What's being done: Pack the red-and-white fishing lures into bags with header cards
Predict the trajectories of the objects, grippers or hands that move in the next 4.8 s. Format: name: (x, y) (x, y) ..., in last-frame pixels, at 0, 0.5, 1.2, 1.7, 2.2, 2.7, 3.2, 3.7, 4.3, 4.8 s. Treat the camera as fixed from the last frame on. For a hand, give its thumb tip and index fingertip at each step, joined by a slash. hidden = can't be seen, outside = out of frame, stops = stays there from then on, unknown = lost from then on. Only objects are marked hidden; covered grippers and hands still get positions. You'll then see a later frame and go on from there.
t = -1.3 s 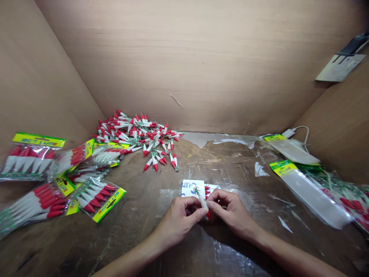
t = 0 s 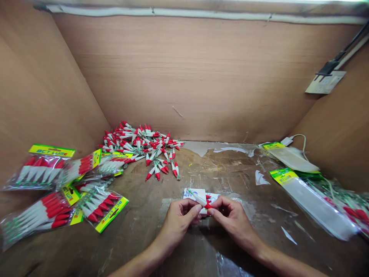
white card sleeve with blue lettering: (197, 199) (197, 199) (201, 200) (203, 201) (203, 213) (203, 211) (205, 204) (204, 207) stops
red-and-white fishing lure: (202, 202) (207, 196) outside hidden hidden hidden hidden hidden hidden hidden
red-and-white fishing lure: (177, 169) (177, 169) (177, 169) (177, 169) (175, 171) (182, 173) (215, 192) (211, 195) (210, 196) (212, 194)
bunch of red-and-white fishing lures: (208, 199) (208, 199) (208, 199) (208, 199) (208, 199) (208, 199) (214, 206) (214, 208) stops
right hand: (210, 208)/(211, 213) (217, 200)/(217, 204) outside (282, 191)/(277, 191) (183, 166)/(174, 165) (189, 174)/(189, 173) (222, 194)/(222, 194) (213, 195)/(211, 196) (217, 196)/(217, 196) (296, 191)/(293, 193)

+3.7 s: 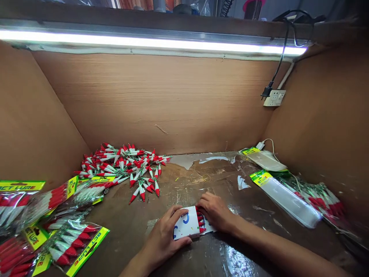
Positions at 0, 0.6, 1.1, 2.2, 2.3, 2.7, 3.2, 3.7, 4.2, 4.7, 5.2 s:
white card sleeve with blue lettering: (191, 222) (192, 221) (193, 222) (193, 222) (193, 222) (193, 222) (203, 220) (211, 210) (203, 227) (204, 224) (201, 221)
clear bag with yellow-green header card: hidden hidden (285, 191) (175, 206) (177, 205) (161, 237) (163, 221) (169, 233) (175, 234) (161, 226) (164, 221)
bunch of red-and-white fishing lures: (201, 222) (199, 223) (200, 224) (200, 224) (200, 224) (200, 224) (202, 216) (203, 209) (194, 230) (192, 228) (191, 219)
left hand: (190, 240)/(190, 213) (186, 237)/(192, 211) (189, 230)/(190, 206) (172, 202)/(170, 210) (172, 203)/(173, 207) (173, 216)/(173, 213) (158, 198)/(165, 203) (171, 215)/(171, 220) (177, 221)/(182, 205) (190, 231)/(189, 232) (194, 238)/(194, 241)
right hand: (199, 208)/(198, 209) (204, 209)/(204, 208) (272, 192)/(270, 193) (197, 197)/(194, 192) (199, 193)/(196, 192) (189, 204)/(187, 205) (215, 238)/(190, 231) (220, 227)/(215, 208) (221, 241)/(205, 218) (216, 241)/(201, 205) (209, 240)/(195, 205)

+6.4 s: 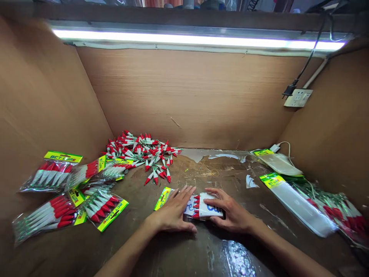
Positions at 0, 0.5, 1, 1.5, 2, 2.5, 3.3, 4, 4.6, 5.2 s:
white card sleeve with blue lettering: (206, 206) (208, 182) (190, 166) (196, 193) (205, 187) (220, 182) (237, 213) (218, 214) (207, 228) (204, 233)
clear bag with yellow-green header card: (176, 202) (204, 202) (201, 212) (198, 223) (197, 227) (194, 241) (160, 193) (177, 192) stops
bunch of red-and-white fishing lures: (196, 206) (194, 206) (192, 206) (189, 207) (196, 194) (206, 195) (224, 196) (235, 216) (223, 226) (220, 236)
left hand: (196, 235)/(197, 191) (215, 212)/(211, 185) (203, 193)/(201, 175) (198, 176)/(205, 186) (202, 174)/(212, 189) (201, 177)/(216, 196) (195, 200)/(196, 177) (215, 236)/(215, 207) (192, 248)/(204, 219) (192, 255)/(202, 221)
right hand: (215, 220)/(204, 205) (199, 197)/(191, 169) (173, 178)/(177, 166) (187, 165)/(194, 170) (207, 160)/(212, 170) (226, 157)/(227, 172) (242, 228)/(237, 201) (239, 213)/(238, 205) (235, 219)/(235, 219) (224, 226)/(216, 221)

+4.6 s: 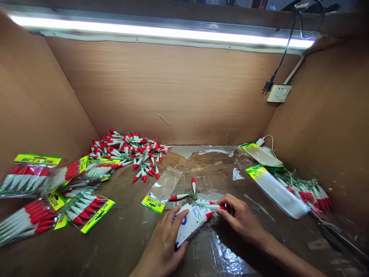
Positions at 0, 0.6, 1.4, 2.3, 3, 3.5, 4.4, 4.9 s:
white card sleeve with blue lettering: (192, 220) (189, 225) (187, 226) (190, 224) (188, 226) (188, 217) (206, 194) (205, 193)
clear bag with yellow-green header card: (161, 191) (161, 191) (161, 191) (161, 191) (161, 191) (161, 191) (161, 191) (165, 184)
bunch of red-and-white fishing lures: (208, 217) (204, 227) (202, 228) (199, 224) (197, 220) (196, 214) (206, 184) (200, 186)
red-and-white fishing lure: (194, 186) (194, 186) (194, 186) (198, 207) hidden hidden hidden hidden
red-and-white fishing lure: (179, 197) (179, 197) (179, 197) (179, 197) (174, 194) (197, 195) hidden hidden
left hand: (178, 241)/(189, 212) (178, 247)/(188, 215) (178, 245)/(186, 212) (177, 245)/(184, 211) (177, 248)/(183, 212) (174, 237)/(178, 210) (181, 212)/(181, 193) (162, 184)/(161, 186)
right hand: (218, 210)/(219, 210) (208, 217)/(201, 213) (202, 220)/(197, 222) (205, 205)/(201, 206) (178, 192)/(167, 188) (201, 195)/(200, 193) (204, 198)/(212, 179) (212, 196)/(212, 179)

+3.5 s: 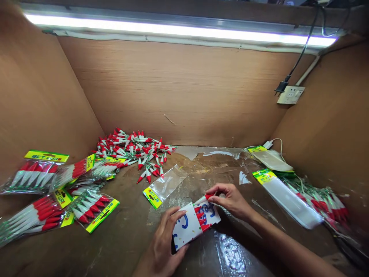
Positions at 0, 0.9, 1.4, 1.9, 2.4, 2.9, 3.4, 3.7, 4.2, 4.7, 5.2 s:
white card sleeve with blue lettering: (194, 221) (212, 197) (211, 196) (210, 197) (214, 192) (218, 185) (222, 182) (223, 180) (213, 200) (212, 206) (211, 207)
clear bag with yellow-green header card: (165, 186) (165, 186) (170, 186) (165, 188) (172, 192) (186, 207) (179, 186) (175, 196) (175, 206) (175, 214) (177, 209)
bunch of red-and-white fishing lures: (202, 219) (212, 187) (206, 188) (206, 189) (209, 187) (212, 181) (217, 179) (218, 177) (207, 200) (207, 206) (205, 208)
left hand: (179, 242)/(184, 214) (187, 216)/(186, 196) (167, 186)/(166, 187) unknown
right hand: (208, 199)/(206, 197) (211, 202)/(218, 182) (218, 200)/(218, 182) (212, 212)/(214, 185) (224, 205)/(220, 180) (228, 200)/(227, 173) (233, 198)/(233, 170) (234, 197)/(235, 168) (232, 212)/(217, 183) (232, 217)/(214, 187) (231, 220)/(214, 188)

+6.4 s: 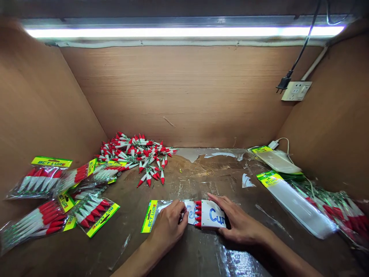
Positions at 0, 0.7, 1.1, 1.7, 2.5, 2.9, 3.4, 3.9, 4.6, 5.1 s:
white card sleeve with blue lettering: (206, 214) (207, 220) (208, 218) (205, 213) (205, 216) (202, 217) (194, 181) (168, 182) (180, 181) (213, 172)
clear bag with yellow-green header card: (164, 215) (167, 217) (175, 205) hidden hidden (174, 205) (187, 194) (179, 203) (190, 225) (192, 225)
bunch of red-and-white fishing lures: (198, 214) (195, 220) (195, 217) (196, 212) (193, 212) hidden hidden hidden (191, 228) (192, 228)
left hand: (187, 213)/(187, 216) (205, 239)/(201, 207) (206, 253)/(207, 196) unknown
right hand: (225, 232)/(209, 195) (219, 240)/(203, 218) (214, 235)/(205, 217) (216, 228)/(207, 198) (212, 233)/(205, 201) (208, 235)/(201, 212) (231, 210)/(239, 183) (225, 202)/(227, 182) (185, 168)/(184, 167) (192, 185)/(191, 183)

